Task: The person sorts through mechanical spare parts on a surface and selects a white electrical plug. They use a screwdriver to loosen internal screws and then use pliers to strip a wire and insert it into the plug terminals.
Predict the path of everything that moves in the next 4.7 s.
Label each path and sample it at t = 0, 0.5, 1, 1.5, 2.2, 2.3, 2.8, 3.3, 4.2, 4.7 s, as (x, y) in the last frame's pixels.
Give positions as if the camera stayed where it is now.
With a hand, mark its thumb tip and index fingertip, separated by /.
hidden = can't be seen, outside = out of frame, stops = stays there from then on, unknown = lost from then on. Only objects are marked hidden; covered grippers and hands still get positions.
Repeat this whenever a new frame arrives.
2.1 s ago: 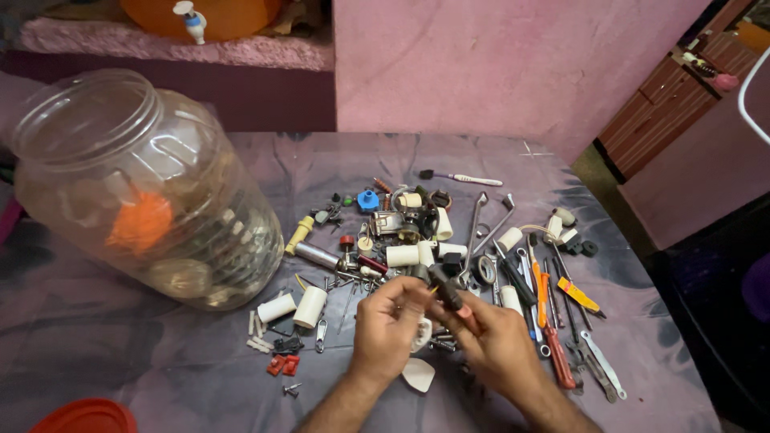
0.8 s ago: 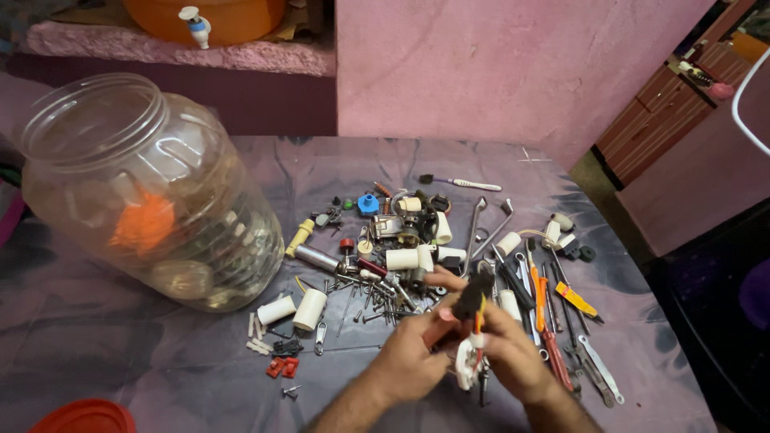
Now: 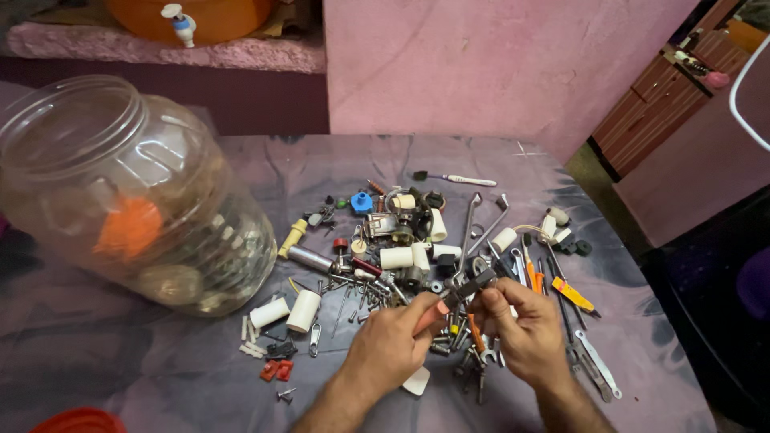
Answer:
white electrical plug with short wires: (488, 327) (480, 343) (478, 341) (475, 342) (469, 334) (461, 331) (467, 330) hidden hidden hidden
left hand: (436, 323)/(438, 302) (434, 312)/(432, 297) (440, 325)/(436, 314) (446, 324)/(437, 324) (437, 325)/(442, 314) (436, 314)/(430, 310) (432, 311)/(430, 283) (428, 316)/(431, 294) (431, 322)/(434, 310) (429, 316)/(424, 314)
right hand: (489, 291)/(477, 306) (484, 292)/(470, 307) (496, 290)/(477, 309) (498, 298)/(486, 315) (490, 293)/(482, 307) (500, 316)/(488, 330) (492, 290)/(471, 306) (477, 293)/(486, 289) stops

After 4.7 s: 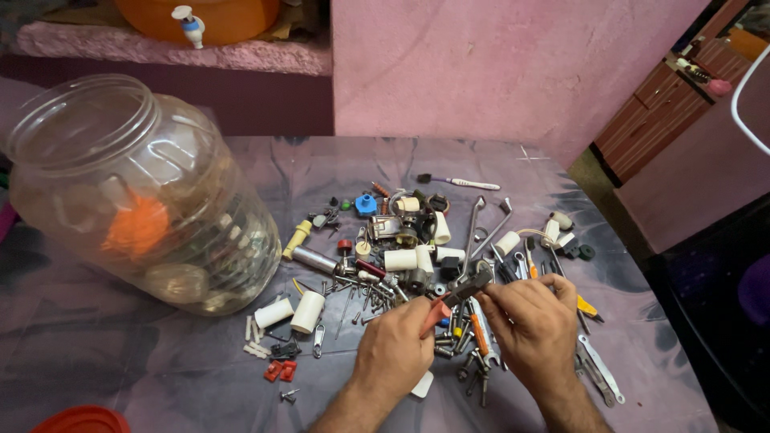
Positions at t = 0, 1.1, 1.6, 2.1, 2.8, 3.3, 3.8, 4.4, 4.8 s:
red-handled pliers: (446, 303) (446, 309) (450, 305) (444, 296) (412, 185) (434, 239) (452, 291) (457, 301) (499, 284)
white electrical plug with short wires: hidden hidden hidden (476, 344) (486, 338) (477, 346) (456, 340) (446, 352) (436, 328)
left hand: (433, 317)/(428, 316) (449, 321)/(444, 322) (449, 317)/(445, 315) (435, 300)/(425, 301) (379, 200)/(385, 190) (428, 245)/(430, 244) (452, 312)/(454, 297) (456, 324)/(463, 336) (440, 298)/(456, 310)
right hand: (479, 294)/(486, 289) (483, 299)/(477, 324) (475, 292)/(471, 316) (484, 285)/(472, 310) (492, 300)/(485, 314) (494, 298)/(475, 321) (484, 300)/(456, 302) (469, 296)/(441, 287) (523, 267)/(493, 257)

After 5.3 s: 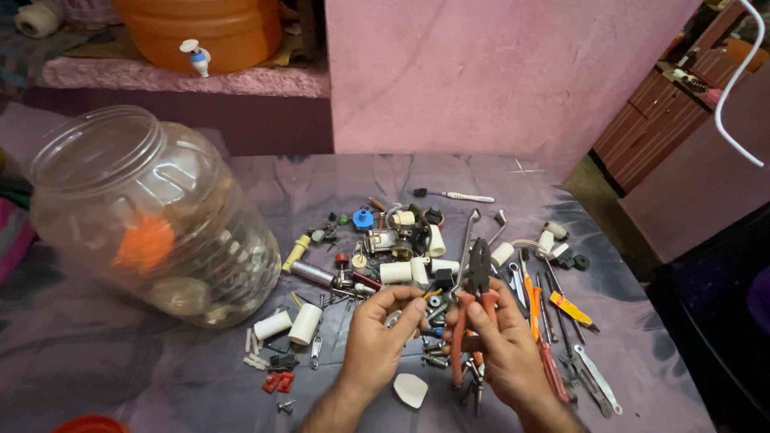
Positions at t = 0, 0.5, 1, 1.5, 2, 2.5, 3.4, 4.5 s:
red-handled pliers: (476, 292) (483, 296) (477, 295) (451, 311) (446, 317) stops
white electrical plug with short wires: (396, 321) (416, 345) (406, 343) (380, 325) (385, 318) (391, 319) hidden hidden
left hand: (420, 303)/(425, 296) (432, 320)/(437, 319) (435, 319)/(435, 318) (408, 302)/(408, 300) (415, 292)/(417, 292) (420, 292)/(421, 291) (423, 284)/(418, 303) (440, 305)/(412, 307)
right hand: (472, 306)/(462, 294) (456, 315)/(470, 290) (451, 314)/(465, 290) (442, 329)/(439, 319) (430, 334)/(423, 309) (430, 330)/(429, 312) (428, 331)/(430, 346) (431, 332)/(427, 349)

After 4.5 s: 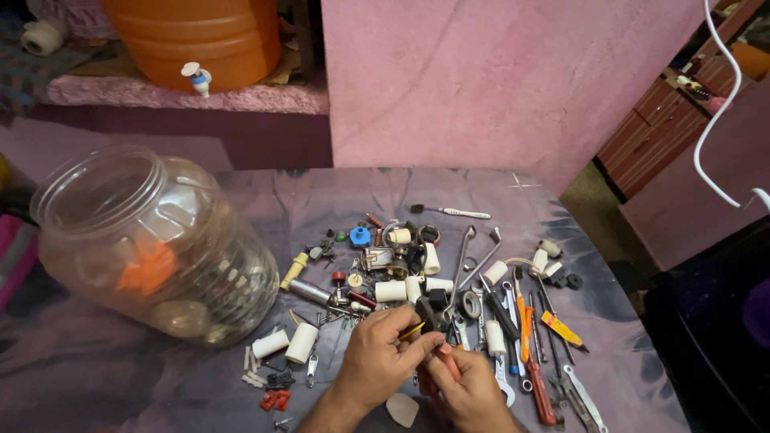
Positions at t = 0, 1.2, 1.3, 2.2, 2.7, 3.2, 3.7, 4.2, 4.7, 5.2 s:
red-handled pliers: (439, 343) (424, 348) (424, 348) (442, 340) (482, 324) (494, 315) (499, 345) (583, 308) (605, 334) (602, 332)
left hand: (438, 338)/(410, 338) (431, 333)/(399, 341) (430, 333)/(398, 340) (433, 343)/(397, 348) (404, 337)/(416, 352) (426, 345)/(441, 339) (426, 376)/(440, 359) (425, 356)/(428, 350) (415, 346)/(419, 341) (415, 348)/(417, 345)
right hand: (430, 358)/(425, 375) (420, 361)/(421, 392) (420, 362)/(420, 391) (435, 356)/(417, 373) (461, 342)/(442, 338) (490, 328)/(474, 337) (459, 374)/(469, 334) (577, 312)/(562, 321) (600, 344)/(618, 338) (597, 334)/(620, 339)

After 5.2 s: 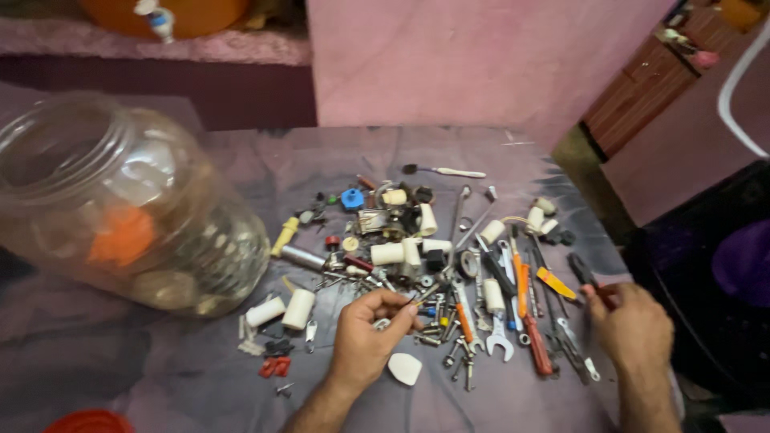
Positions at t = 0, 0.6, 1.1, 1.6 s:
red-handled pliers: (592, 286) (577, 294) stops
white electrical plug with short wires: (381, 325) (364, 329) (377, 347) hidden
left hand: (410, 307)/(412, 305) (395, 313)/(398, 313) (399, 329)/(405, 330) (400, 325)/(401, 319)
right hand: (586, 289)/(607, 292) (410, 317)/(412, 303) (413, 321)/(409, 330) (416, 323)/(419, 310)

